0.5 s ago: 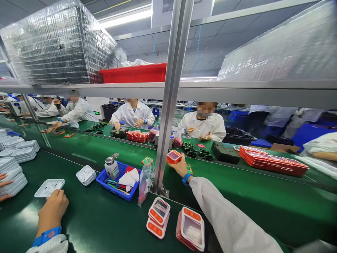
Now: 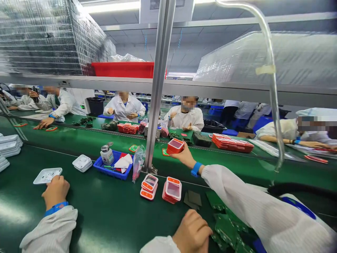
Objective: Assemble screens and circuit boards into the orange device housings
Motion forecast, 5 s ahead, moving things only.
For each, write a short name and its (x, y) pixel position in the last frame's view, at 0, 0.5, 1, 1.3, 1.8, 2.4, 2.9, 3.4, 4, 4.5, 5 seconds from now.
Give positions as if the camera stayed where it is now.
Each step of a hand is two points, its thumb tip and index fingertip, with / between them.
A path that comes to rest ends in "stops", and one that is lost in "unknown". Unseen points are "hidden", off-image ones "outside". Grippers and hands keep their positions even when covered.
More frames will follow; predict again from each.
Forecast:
tall stack of orange housings: (175, 147) (174, 158) (152, 194) (148, 215) (152, 218) (154, 218) (154, 219) (154, 219) (153, 213) stops
left hand: (213, 238)/(217, 236) (151, 187)/(148, 178) (130, 205)/(129, 191) (136, 220)/(134, 197) (138, 187)/(142, 181) (151, 203)/(151, 198) (149, 203)/(148, 199) (147, 202)/(146, 197) (147, 210)/(147, 204) (148, 216)/(147, 204) (146, 207)/(151, 201)
right hand: (169, 154)/(177, 141) (167, 169)/(175, 150) (145, 212)/(154, 181) (142, 234)/(150, 196) (148, 237)/(156, 199) (150, 237)/(154, 202) (149, 236)/(153, 202) (152, 241)/(161, 199) (147, 226)/(157, 196) (146, 227)/(159, 193) (165, 207)/(161, 198)

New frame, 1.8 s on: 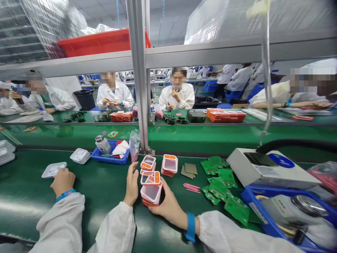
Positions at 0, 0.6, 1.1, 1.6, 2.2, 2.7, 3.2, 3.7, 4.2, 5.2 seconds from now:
left hand: (136, 169)/(139, 163) (149, 180)/(149, 176) (147, 181)/(146, 177) (146, 180)/(144, 176) (147, 186)/(145, 182) (148, 190)/(146, 181) (145, 184)/(150, 178) (147, 187)/(152, 185) (142, 184)/(145, 175) (151, 157)/(148, 158)
right hand: (149, 207)/(154, 176) (152, 206)/(152, 179) (151, 206)/(151, 179) (154, 209)/(159, 175) (148, 199)/(154, 173) (147, 199)/(156, 171) (163, 181)/(159, 175) (162, 182)/(162, 175) (162, 182)/(164, 173) (186, 215)/(185, 204)

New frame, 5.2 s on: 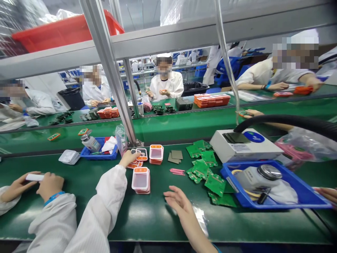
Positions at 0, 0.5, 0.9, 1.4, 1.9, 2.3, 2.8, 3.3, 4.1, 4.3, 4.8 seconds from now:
short stack of orange housings: (137, 157) (137, 157) (137, 157) (136, 158) (137, 160) (137, 159) (135, 159) (132, 158) (131, 160) (126, 160) (119, 163)
right hand: (168, 197)/(169, 188) (164, 202)/(164, 192) (166, 206)/(165, 195) (166, 207)/(165, 196) (165, 207)/(163, 201) (167, 209)/(163, 203) (166, 210)/(163, 207) (164, 210)/(161, 209) (157, 208)/(152, 192) (146, 199)/(139, 183) (142, 190)/(136, 177)

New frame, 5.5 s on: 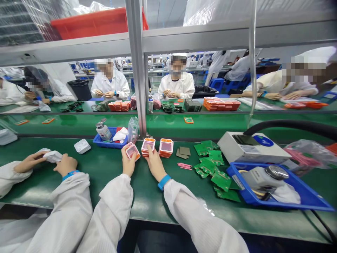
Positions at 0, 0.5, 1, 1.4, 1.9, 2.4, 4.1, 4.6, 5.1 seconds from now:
short stack of orange housings: (132, 152) (133, 153) (134, 154) (135, 157) (147, 171) (151, 170) (145, 162) stops
left hand: (135, 152)/(130, 145) (103, 153)/(100, 146) (92, 148)/(91, 142) (140, 157)/(130, 148) (154, 173)/(147, 164) (148, 168)/(151, 163) (136, 175)/(134, 168) (135, 176)/(133, 170) (134, 173)/(130, 167)
right hand: (148, 157)/(146, 144) (148, 153)/(148, 140) (149, 154)/(148, 139) (146, 171)/(144, 152) (152, 182)/(144, 160) (152, 182)/(148, 157) unknown

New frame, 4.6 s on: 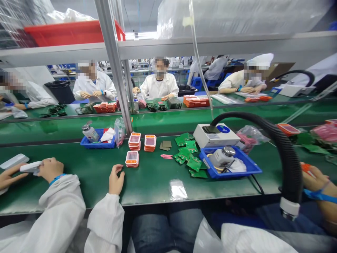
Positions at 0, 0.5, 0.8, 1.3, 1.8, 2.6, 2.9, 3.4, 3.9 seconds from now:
grey-green LCD screen: (167, 144) (167, 144) (167, 144) (167, 144) (167, 145) (174, 169) (178, 171) (178, 172) (180, 176)
left hand: (123, 172)/(122, 167) (123, 169)/(119, 165) (124, 162)/(119, 160) (140, 153)/(132, 146) (149, 176)/(147, 170) (167, 161)/(177, 158) (175, 165)/(178, 164) (176, 164)/(179, 166) (177, 168)/(181, 171)

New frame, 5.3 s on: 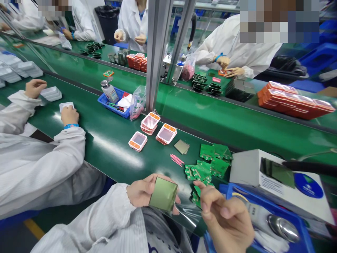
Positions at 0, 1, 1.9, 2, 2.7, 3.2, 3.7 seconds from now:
grey-green LCD screen: (163, 195) (159, 191) (152, 168) (153, 168) (157, 169) (157, 175) (165, 205)
clear protective film: (189, 213) hidden (168, 197) (169, 197) (167, 194) hidden hidden
left hand: (151, 189)/(180, 184) (151, 186)/(175, 186) (145, 161)/(160, 164) (147, 161)/(161, 164) (151, 162)/(163, 166) (151, 165)/(165, 170) (153, 187)/(175, 191)
right hand: (205, 205)/(222, 219) (218, 204)/(235, 222) (179, 200)/(178, 205) (179, 199)/(178, 205) (162, 206)/(163, 193) (167, 188)/(166, 173) (184, 233)/(158, 182)

